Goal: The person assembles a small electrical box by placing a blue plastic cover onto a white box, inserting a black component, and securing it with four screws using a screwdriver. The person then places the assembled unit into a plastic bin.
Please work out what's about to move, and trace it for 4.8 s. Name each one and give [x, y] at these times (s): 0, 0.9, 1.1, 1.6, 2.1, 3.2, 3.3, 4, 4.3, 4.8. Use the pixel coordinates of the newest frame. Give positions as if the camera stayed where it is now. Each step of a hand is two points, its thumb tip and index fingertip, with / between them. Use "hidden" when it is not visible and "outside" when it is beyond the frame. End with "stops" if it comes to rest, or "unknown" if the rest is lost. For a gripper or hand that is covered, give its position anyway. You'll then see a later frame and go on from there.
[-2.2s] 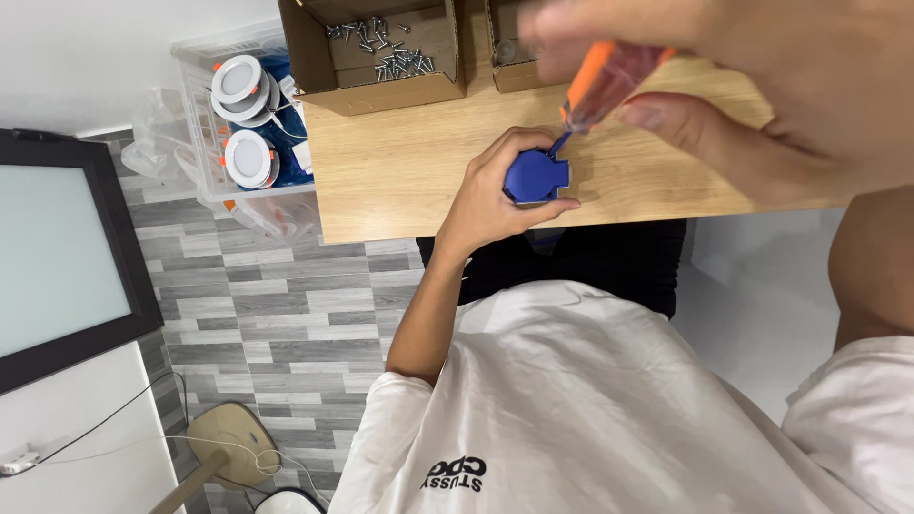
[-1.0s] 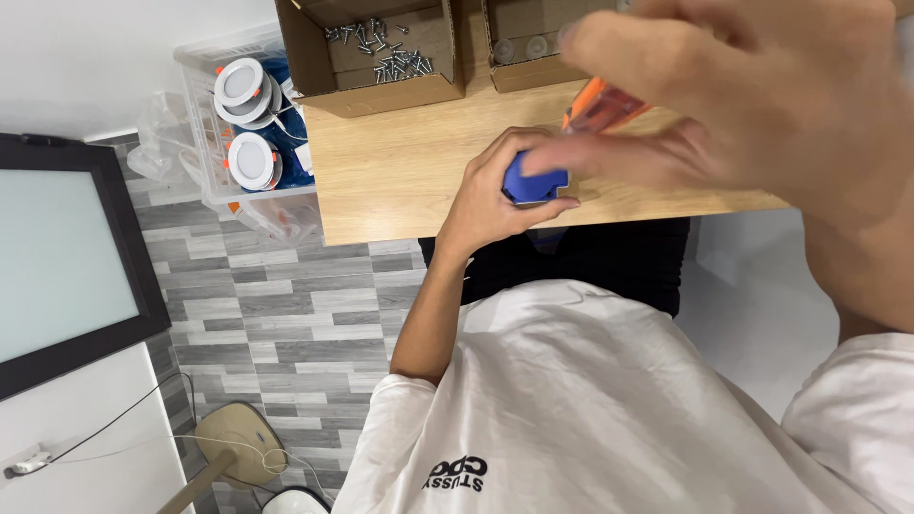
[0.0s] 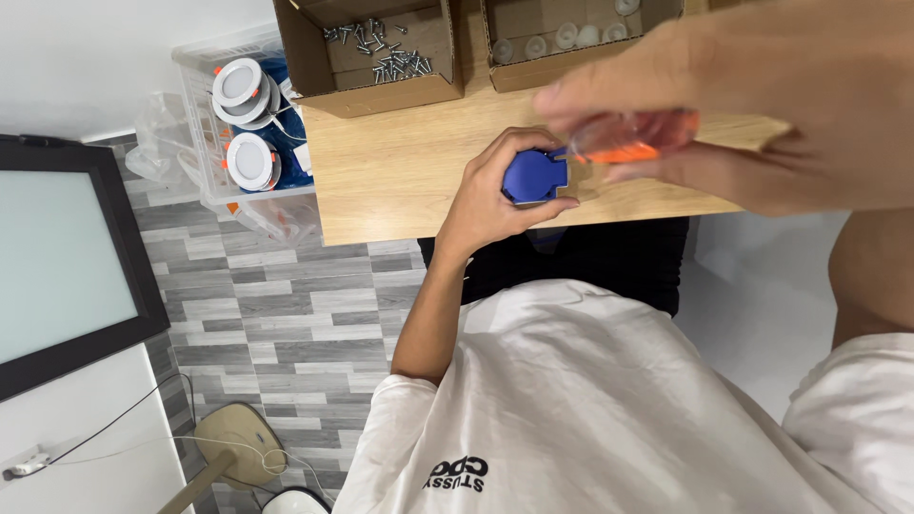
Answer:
orange-handled screwdriver: [611, 140] [587, 126] [579, 116] [579, 119] [558, 25] [649, 153] [655, 188] [670, 281] [673, 289] [696, 299]
small silver screw: hidden hidden hidden hidden hidden [432, 133] [452, 165] [481, 256] [485, 259] [511, 281]
left hand: [581, 211]/[555, 158] [580, 210]/[554, 156] [579, 210]/[551, 150] [579, 199]/[542, 150] [578, 204]/[543, 152] [451, 186]/[424, 149] [459, 201]/[431, 160] [482, 262]/[480, 257] [485, 266]/[482, 262] [510, 283]/[511, 284]
right hand: [635, 161]/[549, 98] [580, 179]/[525, 94] [527, 177]/[527, 72] [521, 112]/[559, 56] [583, 49]/outside [731, 178]/[813, 174] [737, 209]/[815, 206] [747, 316]/[820, 314] [743, 339]/[824, 330] [762, 340]/[841, 326]

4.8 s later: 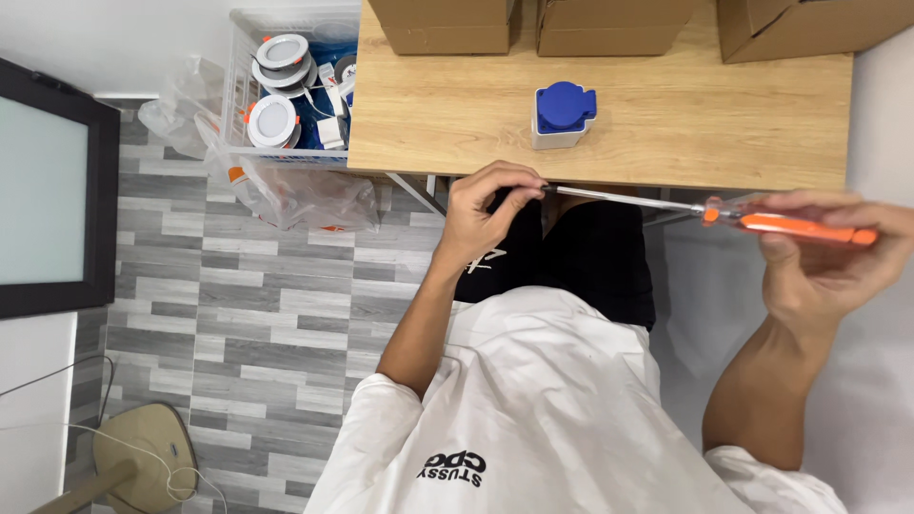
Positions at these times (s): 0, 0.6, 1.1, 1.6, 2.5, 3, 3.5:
orange-handled screwdriver: [714, 213] [745, 61] [690, 18] [680, 24] [675, 32] [672, 21] [671, 9]
white electrical box with blue cover: [561, 113] [567, 117] [568, 128] stops
small silver screw: [544, 187] [614, 123] [608, 93] [602, 106] [600, 106] [609, 86] [615, 81]
left hand: [541, 195]/[542, 194] [574, 147]/[594, 106] [590, 162]/[594, 108] [599, 170]/[589, 103] stops
right hand: [775, 242]/[845, 227] [776, 46]/outside outside [640, 7]/[721, 11] [590, 77]/[747, 16] [663, 49]/[672, 32] [700, 27]/outside

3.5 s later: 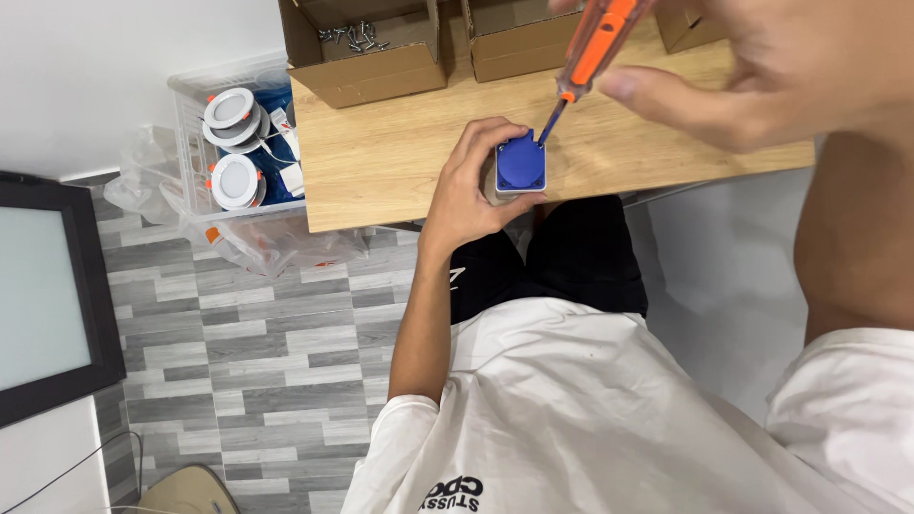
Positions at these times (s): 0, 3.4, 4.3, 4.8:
orange-handled screwdriver: [580, 69] hidden [630, 61] outside
white electrical box with blue cover: [520, 166] [521, 166] [523, 167] [502, 143]
small silver screw: [540, 146] hidden [534, 138] [517, 116]
left hand: [549, 203]/[526, 139] [550, 205]/[527, 140] [550, 201]/[524, 139] [516, 176]/[517, 127]

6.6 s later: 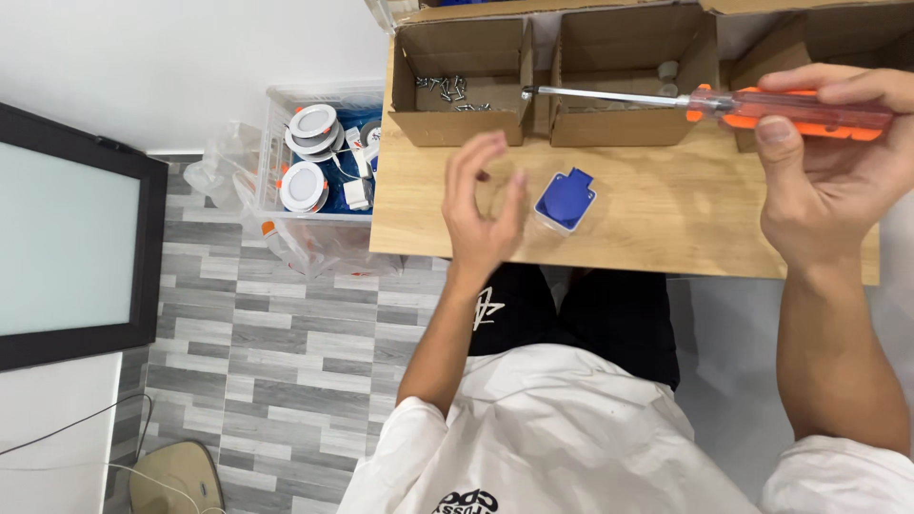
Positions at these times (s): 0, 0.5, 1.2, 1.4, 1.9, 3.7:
orange-handled screwdriver: [714, 106] [734, 211] [737, 238] [745, 239] [764, 210] [672, 159]
white electrical box with blue cover: [564, 203] [564, 203] [564, 203] [564, 203] [570, 215] [580, 229]
small silver screw: [526, 94] [538, 188] [540, 223] [560, 230] [625, 246] [625, 233]
left hand: [524, 182]/[509, 153] [543, 199]/[546, 181] [539, 229]/[545, 220] [559, 236]/[564, 224] [580, 248]/[596, 210] [609, 283]/[608, 218]
right hand: [775, 116]/[833, 103] [807, 226]/[874, 218] [805, 267]/[865, 259] [816, 267]/[875, 244] [802, 210]/outside [648, 147]/[677, 175]

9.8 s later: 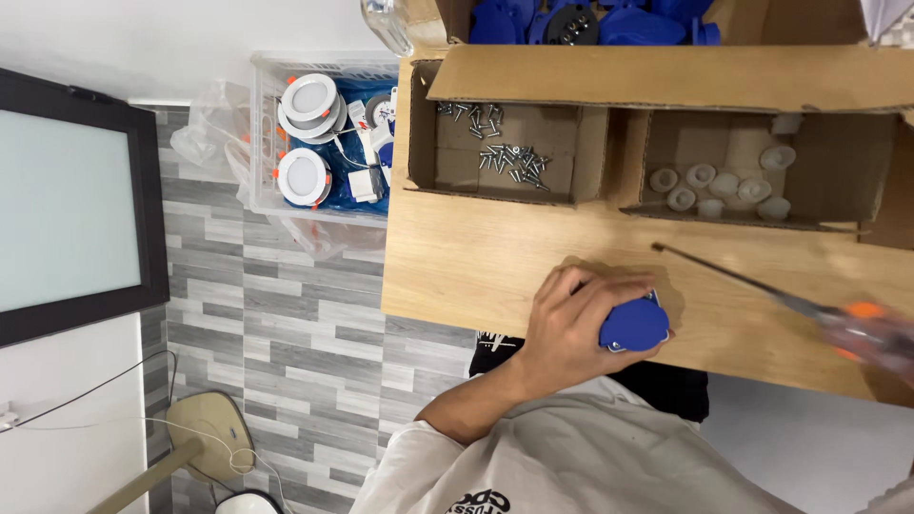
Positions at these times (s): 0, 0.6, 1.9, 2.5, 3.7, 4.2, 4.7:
orange-handled screwdriver: [831, 321] [636, 144] [697, 176] [845, 254] [885, 442] outside outside
small silver screw: hidden hidden [508, 156] [568, 187] [571, 356] [625, 401] [724, 488]
left hand: [676, 340]/[650, 295] [675, 352]/[650, 294] [680, 363]/[651, 295] [564, 240]/[529, 213] [581, 339]/[582, 341] [622, 376]/[626, 363] [643, 369]/[698, 352]
right hand: [775, 316]/[768, 332] [678, 183]/[721, 188] [746, 211]/[836, 206] outside outside outside outside

